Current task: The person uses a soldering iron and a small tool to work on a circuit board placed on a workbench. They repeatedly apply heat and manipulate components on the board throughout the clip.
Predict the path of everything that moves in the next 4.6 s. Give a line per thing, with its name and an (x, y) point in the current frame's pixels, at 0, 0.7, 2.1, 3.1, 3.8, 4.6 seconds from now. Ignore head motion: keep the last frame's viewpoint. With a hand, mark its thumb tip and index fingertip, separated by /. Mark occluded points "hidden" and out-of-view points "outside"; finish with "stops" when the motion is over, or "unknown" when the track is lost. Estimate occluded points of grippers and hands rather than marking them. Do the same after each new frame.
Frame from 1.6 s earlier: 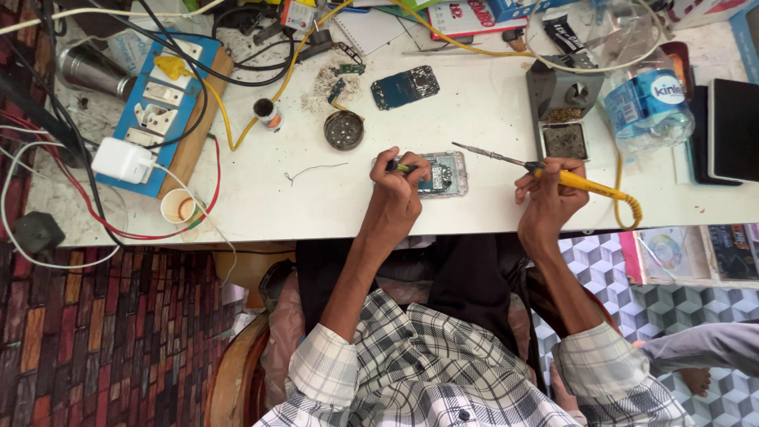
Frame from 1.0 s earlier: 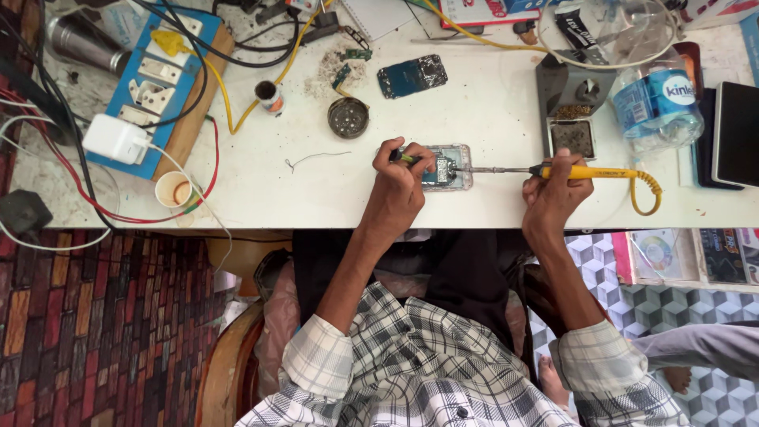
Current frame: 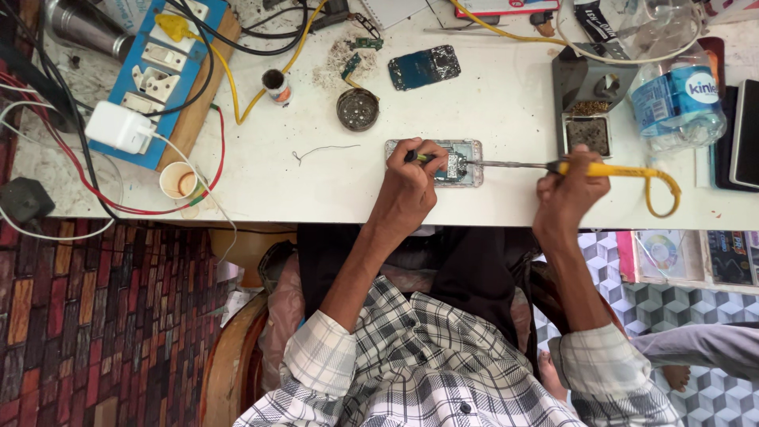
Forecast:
yellow soldering iron: (575, 168) (568, 185) (551, 199) (550, 163) (556, 171) (560, 167)
small green and black screwdriver: (422, 158) (420, 156) (428, 156) (424, 158) (426, 159) (408, 151)
right hand: (582, 145)/(573, 165) (577, 162)/(562, 182) (541, 176)/(545, 191) (541, 138)/(549, 160) (550, 151)/(549, 169) (551, 147)/(550, 166)

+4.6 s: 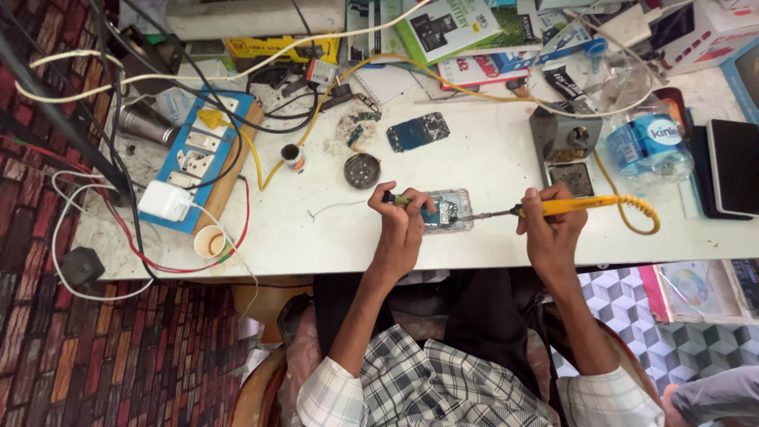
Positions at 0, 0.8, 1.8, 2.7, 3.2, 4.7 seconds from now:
yellow soldering iron: (541, 208) (533, 204) (527, 213) (529, 215) (535, 227) (529, 231)
small green and black screwdriver: (402, 200) (413, 227) (398, 181) (397, 184) (400, 185) (407, 187)
left hand: (417, 202)/(405, 191) (414, 233)/(405, 214) (411, 182)/(406, 166) (406, 181)/(412, 185) (410, 182)/(413, 184) (418, 185)/(416, 190)
right hand: (530, 191)/(532, 208) (519, 188)/(525, 206) (509, 195)/(517, 215) (520, 196)/(526, 214) (541, 206)/(537, 221) (535, 212)/(531, 225)

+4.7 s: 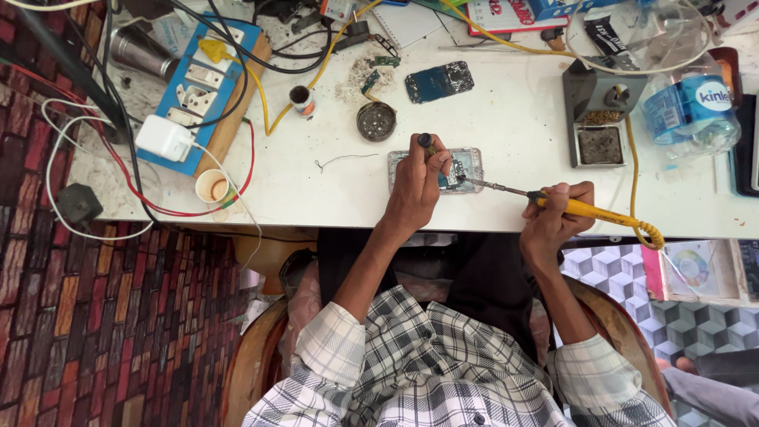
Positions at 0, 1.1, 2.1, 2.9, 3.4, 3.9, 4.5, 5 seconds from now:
yellow soldering iron: (555, 203) (556, 197) (559, 194) (563, 192) (565, 189) (565, 183) (564, 165) (568, 184)
right hand: (564, 183)/(557, 197) (564, 177)/(555, 193) (569, 173)/(557, 189) (573, 171)/(560, 189) (572, 167)/(561, 188) (568, 164)/(560, 180) (566, 143)/(560, 164) (575, 164)/(562, 183)

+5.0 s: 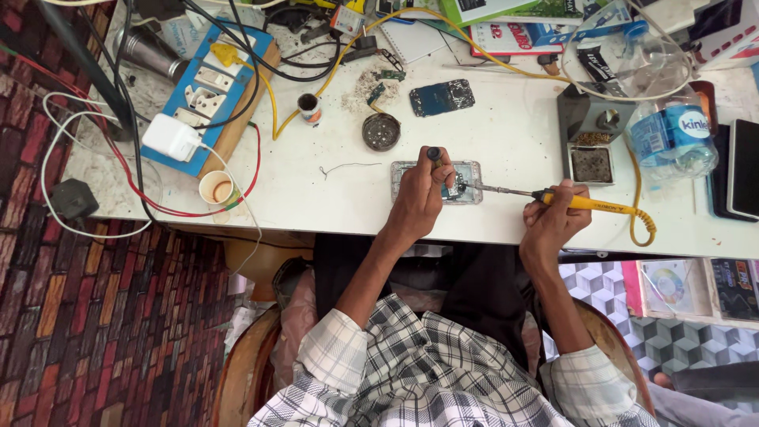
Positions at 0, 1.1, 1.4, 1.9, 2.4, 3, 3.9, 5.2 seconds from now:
yellow soldering iron: (562, 199) (554, 210) (553, 213) (560, 205) (565, 210) (568, 212) (568, 214) (576, 215)
small green and black screwdriver: (435, 160) (434, 160) (433, 158) (437, 165) (437, 156) (443, 139) (421, 158) (428, 183)
opened phone with exposed circuit board: (438, 183) (438, 183) (438, 183) (437, 179) (450, 181) (450, 181) (453, 189) (456, 193)
left hand: (447, 162)/(446, 167) (446, 160)/(444, 165) (445, 158)/(444, 166) (444, 161)/(454, 163) (447, 156)/(456, 152) (456, 140)/(461, 137) (436, 157)/(433, 151) (432, 206)/(421, 191)
right hand: (569, 181)/(556, 199) (561, 189)/(554, 205) (560, 192)/(554, 207) (568, 185)/(555, 199) (576, 191)/(561, 205) (580, 194)/(564, 206) (584, 196)/(568, 208) (593, 198)/(573, 209)

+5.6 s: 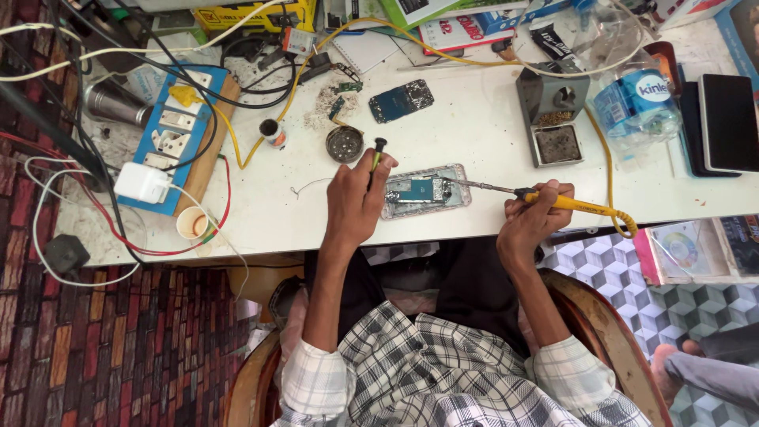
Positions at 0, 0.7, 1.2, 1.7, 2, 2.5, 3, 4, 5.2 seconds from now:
yellow soldering iron: (544, 199) (535, 198) (529, 194) (528, 189) (526, 188) (525, 186) (522, 187) (522, 202) (526, 186)
small green and black screwdriver: (376, 161) (367, 149) (377, 144) (386, 153) (387, 157) (392, 164) (381, 160) (389, 159) (392, 161)
left hand: (387, 158)/(392, 167) (368, 145)/(390, 132) (380, 139)/(403, 136) (392, 153)/(413, 150) (392, 157)/(411, 153) (401, 163)/(413, 169) (394, 159)/(402, 161) (402, 158)/(408, 168) (403, 159)/(409, 171)
right hand: (557, 180)/(541, 194) (544, 177)/(531, 193) (531, 172)/(524, 190) (533, 168)/(523, 186) (531, 167)/(523, 185) (529, 165)/(522, 184) (526, 168)/(520, 185) (528, 183)/(525, 196) (532, 166)/(520, 180)

